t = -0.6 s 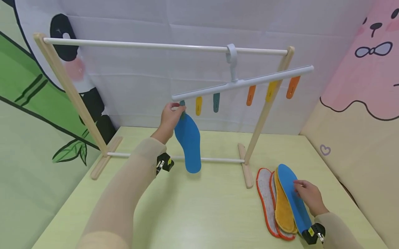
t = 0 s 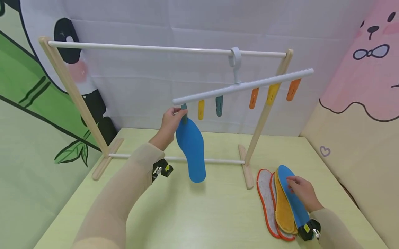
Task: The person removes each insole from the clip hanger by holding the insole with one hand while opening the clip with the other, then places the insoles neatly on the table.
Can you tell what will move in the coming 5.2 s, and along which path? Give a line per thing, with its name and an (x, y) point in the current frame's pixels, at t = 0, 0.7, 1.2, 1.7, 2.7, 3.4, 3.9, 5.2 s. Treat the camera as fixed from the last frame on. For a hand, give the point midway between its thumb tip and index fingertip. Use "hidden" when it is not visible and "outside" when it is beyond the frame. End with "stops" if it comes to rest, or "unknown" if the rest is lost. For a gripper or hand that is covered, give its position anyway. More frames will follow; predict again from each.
blue insole: (193, 149) (191, 153) (195, 155) (195, 155) (197, 157) stops
right hand: (281, 178) (261, 170) (248, 164) (235, 165) (209, 157) (200, 158) stops

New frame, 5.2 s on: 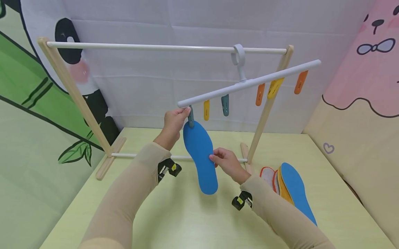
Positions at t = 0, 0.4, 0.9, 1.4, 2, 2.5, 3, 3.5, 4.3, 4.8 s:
blue insole: (202, 157) (203, 158) (204, 160) (206, 161) (209, 161) (212, 162) (218, 160) (239, 156) (261, 164) (278, 168)
left hand: (185, 109) (185, 109) (185, 110) (185, 109) (184, 109) (182, 109) (178, 108) stops
right hand: (204, 156) (205, 157) (206, 158) (208, 160) (211, 160) (214, 160) (220, 158) (241, 156) (262, 163) (279, 165)

